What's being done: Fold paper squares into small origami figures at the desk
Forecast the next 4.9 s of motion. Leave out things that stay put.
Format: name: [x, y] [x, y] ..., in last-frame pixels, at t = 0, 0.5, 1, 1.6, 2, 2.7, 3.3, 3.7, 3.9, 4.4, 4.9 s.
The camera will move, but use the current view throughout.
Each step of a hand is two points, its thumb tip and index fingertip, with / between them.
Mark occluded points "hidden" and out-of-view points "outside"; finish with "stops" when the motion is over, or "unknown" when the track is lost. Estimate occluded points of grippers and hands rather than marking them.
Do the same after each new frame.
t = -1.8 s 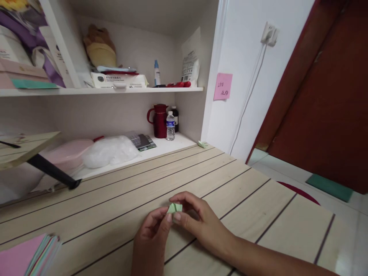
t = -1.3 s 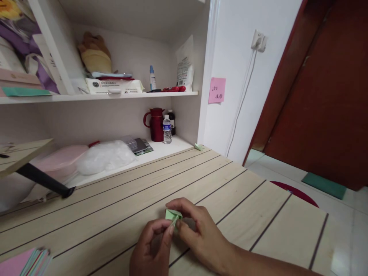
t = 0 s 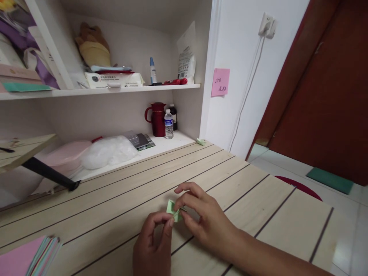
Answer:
light green origami paper boat: [173, 211] [174, 211] [174, 212] [176, 214] [176, 213] [177, 214] [177, 218] [177, 223] [177, 223] [176, 220] [176, 220]
left hand: [173, 218]/[169, 220] [173, 219]/[169, 222] [171, 218]/[167, 220] [175, 219]/[167, 214] [176, 223]/[172, 224] [177, 220]/[171, 221] [175, 224]/[175, 220] [173, 222]/[172, 222] [171, 220]/[170, 220] [157, 214]/[161, 219] [179, 225]/[167, 203]
right hand: [187, 215]/[176, 213] [183, 212]/[174, 212] [184, 214]/[173, 211] [184, 212]/[177, 215] [184, 214]/[177, 216] [183, 212]/[181, 216] [182, 214]/[180, 218] [181, 215]/[179, 220] [181, 215]/[180, 219] [183, 212]/[179, 215] [187, 216]/[183, 217]

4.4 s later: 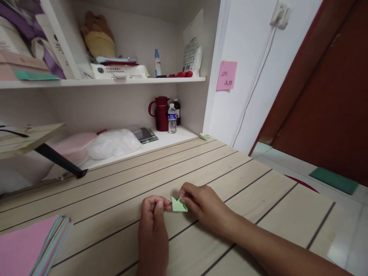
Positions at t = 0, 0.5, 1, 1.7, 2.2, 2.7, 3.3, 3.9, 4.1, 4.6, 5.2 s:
light green origami paper boat: [179, 205] [178, 205] [182, 206] [178, 205] [177, 205] [179, 202] [176, 200] [169, 195] [174, 196] [175, 197] [183, 198]
left hand: [161, 199]/[164, 204] [181, 210]/[170, 191] [178, 214]/[178, 215] [175, 214]/[174, 217] [175, 210]/[173, 213] [177, 206]/[173, 209] [174, 206]/[168, 208] [166, 199]/[159, 205] [171, 200]/[162, 206] [172, 202]/[165, 208] [175, 210]/[171, 213]
right hand: [185, 199]/[182, 202] [189, 202]/[185, 203] [186, 201]/[185, 206] [184, 200]/[181, 205] [183, 199]/[183, 203] [186, 186]/[185, 203] [183, 193]/[188, 197] [187, 180]/[180, 184] [180, 194]/[186, 196] [186, 182]/[183, 196] [180, 212]/[179, 200]

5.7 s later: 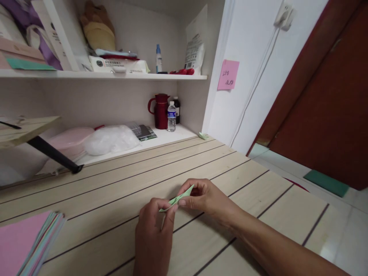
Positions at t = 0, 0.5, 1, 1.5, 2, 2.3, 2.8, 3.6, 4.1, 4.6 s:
light green origami paper boat: [179, 198] [190, 196] [183, 202] [171, 213] [166, 215] [162, 216] [165, 216] [167, 213] stops
left hand: [173, 205]/[169, 211] [149, 189]/[152, 189] [179, 203]/[181, 208] [161, 208]/[163, 218] [159, 213]/[167, 207] [139, 247]/[163, 219] [143, 250]/[168, 219] [140, 248]/[166, 224] [141, 245]/[166, 221] [132, 255]/[160, 228]
right hand: [178, 205]/[179, 199] [183, 179]/[192, 196] [178, 190]/[185, 203] [181, 201]/[177, 202] [170, 210]/[170, 212] [171, 212]/[170, 213] [171, 211]/[170, 213] [174, 208]/[181, 208] [169, 214]/[175, 197] [177, 212]/[177, 200]

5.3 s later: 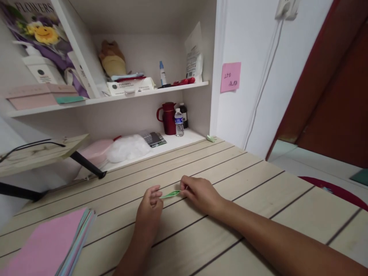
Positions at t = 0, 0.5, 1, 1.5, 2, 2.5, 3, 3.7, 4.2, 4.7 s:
light green origami paper boat: [171, 195] [171, 201] [176, 197] [180, 197] [179, 196] [179, 199] [182, 198] [181, 201] [181, 196] [182, 198]
left hand: [163, 197]/[160, 187] [165, 206]/[169, 190] [165, 206]/[172, 196] [168, 204]/[175, 205] [168, 205]/[173, 206] [170, 205]/[177, 208] [172, 208]/[178, 210] [172, 205]/[177, 207] [170, 203]/[177, 199] [172, 204]/[179, 203]
right hand: [184, 193]/[184, 192] [182, 200]/[181, 201] [188, 193]/[184, 194] [191, 200]/[180, 194] [191, 194]/[189, 196] [189, 197]/[186, 200] [184, 201]/[179, 195] [182, 198]/[181, 200] [193, 196]/[185, 191] [192, 198]/[186, 197]

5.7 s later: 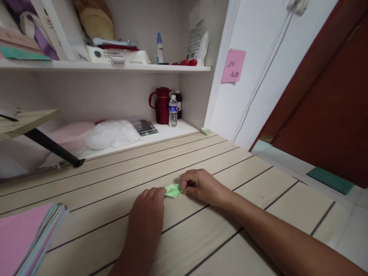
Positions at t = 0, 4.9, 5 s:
light green origami paper boat: [173, 190] [186, 143] [186, 143]
left hand: [160, 198]/[166, 195] [167, 206]/[170, 201] [167, 207]/[170, 202]
right hand: [187, 191]/[183, 193] outside outside

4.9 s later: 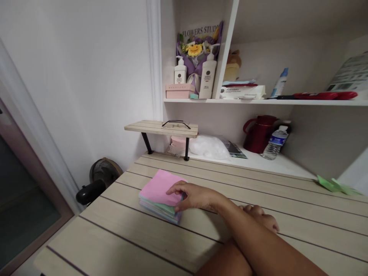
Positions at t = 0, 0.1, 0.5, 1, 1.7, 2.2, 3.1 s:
right hand: [176, 214]/[166, 195] [177, 215]/[167, 196] [176, 217]/[167, 196] [173, 201]/[169, 197] [181, 210]/[177, 205] [177, 217]/[168, 200] [177, 214]/[169, 204]

